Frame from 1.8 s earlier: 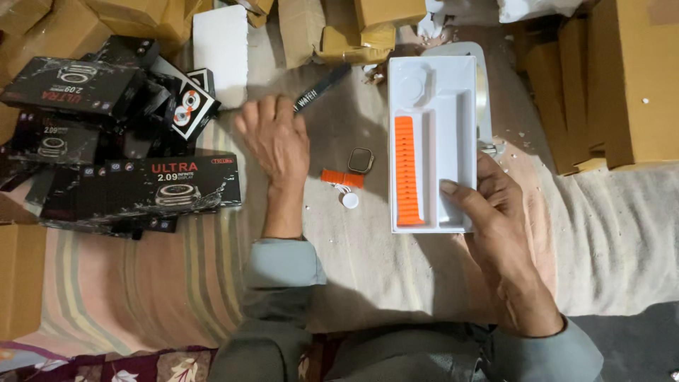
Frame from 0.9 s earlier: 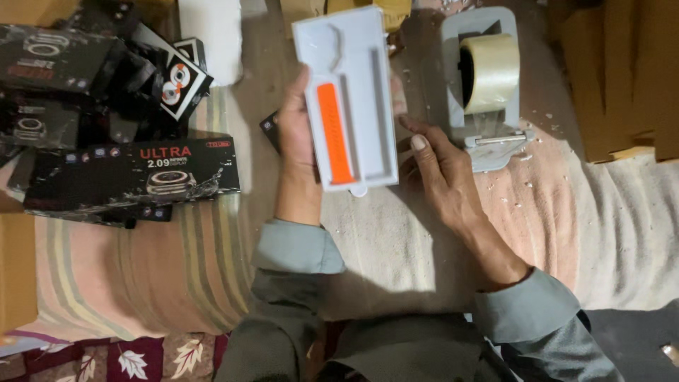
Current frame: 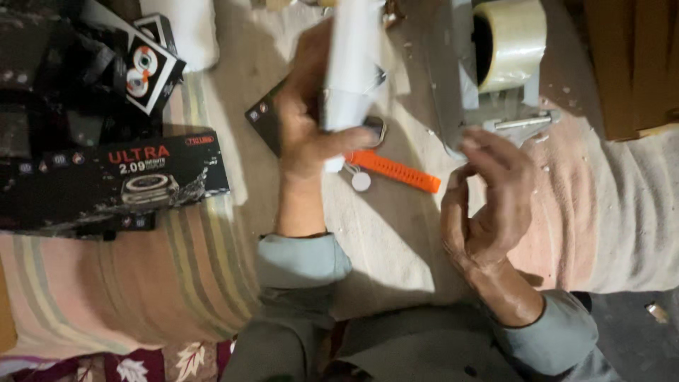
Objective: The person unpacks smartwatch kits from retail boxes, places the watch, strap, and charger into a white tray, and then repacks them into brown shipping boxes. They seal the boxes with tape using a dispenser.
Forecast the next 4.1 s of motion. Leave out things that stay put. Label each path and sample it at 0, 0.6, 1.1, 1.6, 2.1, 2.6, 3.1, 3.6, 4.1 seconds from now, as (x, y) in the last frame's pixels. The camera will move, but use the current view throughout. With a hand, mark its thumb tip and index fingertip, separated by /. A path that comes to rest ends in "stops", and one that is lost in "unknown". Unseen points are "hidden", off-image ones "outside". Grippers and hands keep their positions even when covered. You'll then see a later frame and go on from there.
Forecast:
white plastic tray in box base: (352, 74) (263, 88) (278, 91) (308, 92) (332, 103) (378, 124) (375, 121) (383, 125) (382, 131)
smartwatch body: (375, 131) (362, 134) (396, 145) (433, 171) (444, 151) (424, 104) (366, 50) (375, 83) (458, 50)
left hand: (359, 139)/(333, 45) (192, 89)/(243, 27) (213, 79)/(271, 27) (245, 68)/(312, 25) (275, 68)/(343, 37) (331, 71)/(368, 55) (330, 73)/(362, 69) (331, 78)/(362, 57) (342, 82)/(377, 69)
right hand: (465, 173)/(469, 151) (352, 150)/(378, 120) (415, 138)/(407, 129) (448, 136)/(397, 167) (471, 121)/(426, 127) (421, 74)/(398, 96) (387, 47)/(385, 21) (380, 116)/(401, 60) (533, 92)/(470, 51)

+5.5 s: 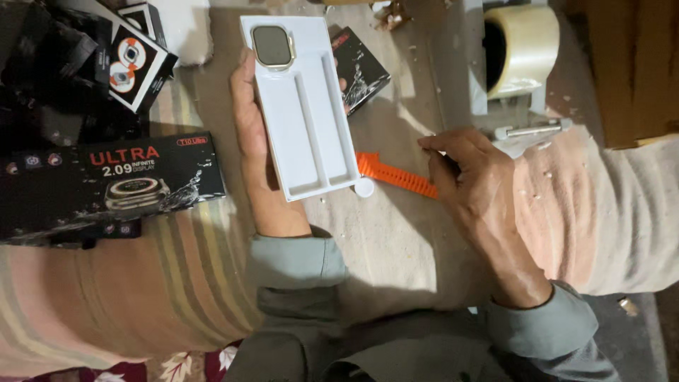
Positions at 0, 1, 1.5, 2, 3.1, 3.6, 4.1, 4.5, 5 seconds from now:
white plastic tray in box base: (300, 106) (258, 87) (375, 119) (362, 117) (360, 109) (351, 108) (249, 95) (265, 97) (370, 116)
smartwatch body: (273, 47) (197, 52) (358, 50) (338, 56) (328, 48) (323, 51) (190, 55) (214, 50) (354, 53)
white charger with cable: (364, 188) (444, 166) (404, 126) (351, 151) (354, 145) (349, 144) (267, 120) (282, 126) (359, 150)
long orange strap: (403, 179) (403, 179) (403, 179) (403, 179) (383, 131) (376, 126) (285, 92) (300, 103) (388, 129)
short orange strap with buckle: (367, 161) (367, 161) hidden hidden hidden hidden (365, 154) (391, 148) (385, 153)
left hand: (243, 51)/(312, 37) (179, 83)/(214, 30) (327, 62)/(380, 55) (301, 64)/(349, 48) (298, 61)/(366, 39) (295, 64)/(358, 46) (163, 81)/(203, 35) (189, 75)/(245, 31) (323, 60)/(354, 49)
right hand: (437, 154)/(430, 142) (464, 185)/(461, 179) (435, 100)/(426, 89) (385, 105)/(400, 101) (398, 136)/(405, 131) (397, 131)/(404, 133) (378, 164)/(386, 141) (409, 164)/(409, 156) (405, 134)/(403, 130)

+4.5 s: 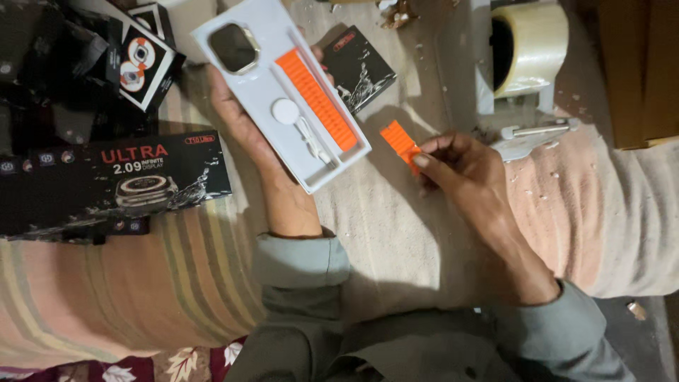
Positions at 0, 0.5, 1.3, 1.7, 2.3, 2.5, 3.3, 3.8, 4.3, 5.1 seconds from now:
white plastic tray in box base: (281, 93) (385, 114) (381, 117) (359, 108) (265, 97) (253, 94) (352, 112) (356, 121) hidden hidden
black ULTRA smartwatch box lid: (352, 70) (352, 70) (352, 70) (343, 79) (332, 91) (351, 38) (383, 93) (383, 91) (377, 97) (450, 102)
smartwatch body: (233, 48) (370, 51) (365, 54) (337, 46) (207, 50) (193, 53) hidden hidden hidden hidden
white charger with cable: (297, 123) (373, 147) (368, 147) (352, 140) (279, 129) (273, 129) hidden hidden hidden hidden
long orange strap: (316, 100) (400, 130) (393, 136) (375, 122) (301, 95) (292, 89) hidden hidden hidden hidden
short orange strap with buckle: (404, 146) (398, 153) (401, 168) (386, 157) (321, 133) (316, 128) hidden hidden hidden hidden
left hand: (209, 72)/(264, 29) (339, 57)/(370, 46) (334, 60)/(377, 46) (302, 50)/(374, 37) (183, 73)/(231, 20) (174, 84)/(223, 18) (320, 80)/(375, 54) (323, 81)/(386, 58) (332, 89)/(370, 48) (430, 151)/(460, 38)
right hand: (423, 163)/(423, 154) (420, 132)/(418, 128) (405, 123)/(418, 114) (413, 130)/(400, 121) (349, 132)/(310, 54) (357, 94)/outside (354, 127)/(411, 50) (356, 128)/(413, 51) (379, 151)/(433, 67) (487, 104)/(527, 26)

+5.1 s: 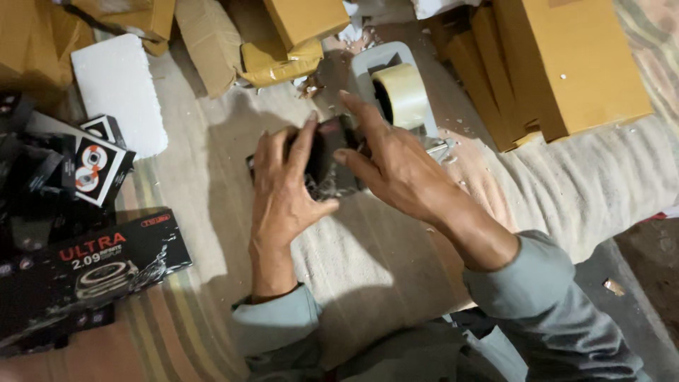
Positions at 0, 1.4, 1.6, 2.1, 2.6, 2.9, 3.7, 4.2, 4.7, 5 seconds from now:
black ULTRA smartwatch box lid: (324, 159) hidden hidden (296, 161) (300, 144) (273, 108) (462, 75) (423, 63) (384, 79) (322, 103)
brown shipping box: (584, 66) (288, 180) (295, 189) (212, 229) (247, 228) (239, 245) (331, 180) (314, 175) (318, 182) (308, 181)
left hand: (334, 197)/(312, 115) (257, 147)/(250, 120) (278, 170)/(261, 126) (152, 174)/(161, 157) (184, 182)/(186, 175) (185, 198)/(189, 184) (297, 146)/(289, 134) (287, 159)/(275, 104) (282, 158)/(277, 118) (263, 147)/(260, 118)
right hand: (345, 155)/(348, 98) (313, 150)/(334, 98) (323, 115)/(318, 111) (320, 162)/(309, 175) (289, 151)/(283, 177) (278, 123)/(276, 124) (515, 104)/(505, 100) (481, 71)/(492, 59) (417, 95)/(442, 25) (344, 127)/(374, 38)

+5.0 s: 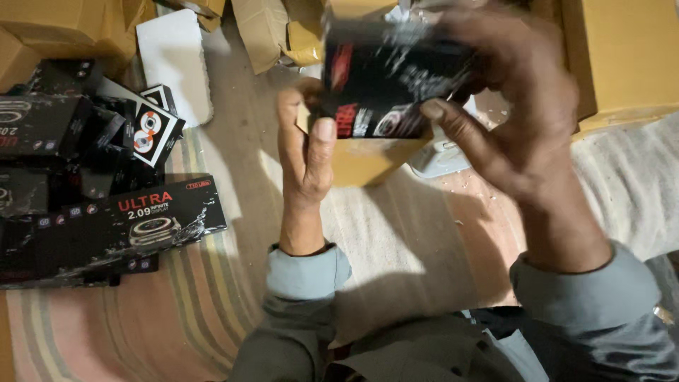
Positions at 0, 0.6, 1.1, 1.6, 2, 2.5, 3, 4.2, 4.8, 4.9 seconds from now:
black ULTRA smartwatch box lid: (390, 80) (362, 124) hidden hidden hidden hidden hidden hidden hidden hidden
brown shipping box: (371, 154) (350, 140) (349, 139) (347, 143) (358, 139) (344, 128) (359, 157) (328, 157) (338, 154) (340, 155)
strip of clear tape: hidden hidden hidden hidden hidden hidden (457, 135) (464, 167) (460, 163) (459, 164)
left hand: (326, 123)/(323, 95) (325, 125)/(333, 112) (327, 130)/(308, 89) (318, 108)/(323, 104) (360, 117)/(329, 97) (391, 153)/(332, 92) (400, 190)/(408, 123) (401, 173)/(390, 131) (418, 175)/(398, 126) (419, 176)/(398, 127)
right hand: (408, 107)/(454, 13) (380, 140)/(403, 111) (394, 111)/(386, 77) (382, 117)/(379, 103) (361, 127)/(362, 106) (433, 198)/(426, 167) (469, 122)/(471, 131) (471, 168)/(471, 183) (465, 163)/(465, 181) (461, 161)/(461, 177)

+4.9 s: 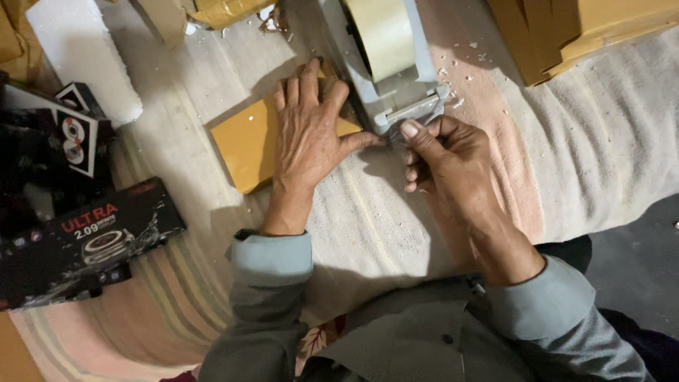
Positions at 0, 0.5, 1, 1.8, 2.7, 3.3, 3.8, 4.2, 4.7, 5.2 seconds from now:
brown shipping box: (281, 132) (268, 140) (238, 202) (227, 202) (239, 205) (212, 205) (174, 194) (195, 214) (260, 246) (278, 229)
strip of clear tape: (407, 127) (386, 170) (285, 200) (291, 184) hidden hidden hidden hidden hidden hidden
left hand: (377, 141)/(343, 86) (362, 162)/(333, 109) (315, 204)/(275, 148) (300, 198)/(243, 166) (317, 232)/(279, 165) (293, 210)/(234, 142) (247, 196)/(184, 180) (231, 205)/(177, 141) (207, 216)/(207, 216) (250, 212)/(260, 202)
right hand: (410, 123)/(412, 143) (393, 182)/(406, 190) (275, 196)/(295, 198) (292, 184)/(306, 175) (302, 205)/(274, 177) (307, 243)/(274, 166) (257, 235)/(190, 191) (257, 276)/(218, 229) (256, 247)/(268, 209) (301, 197)/(295, 180)

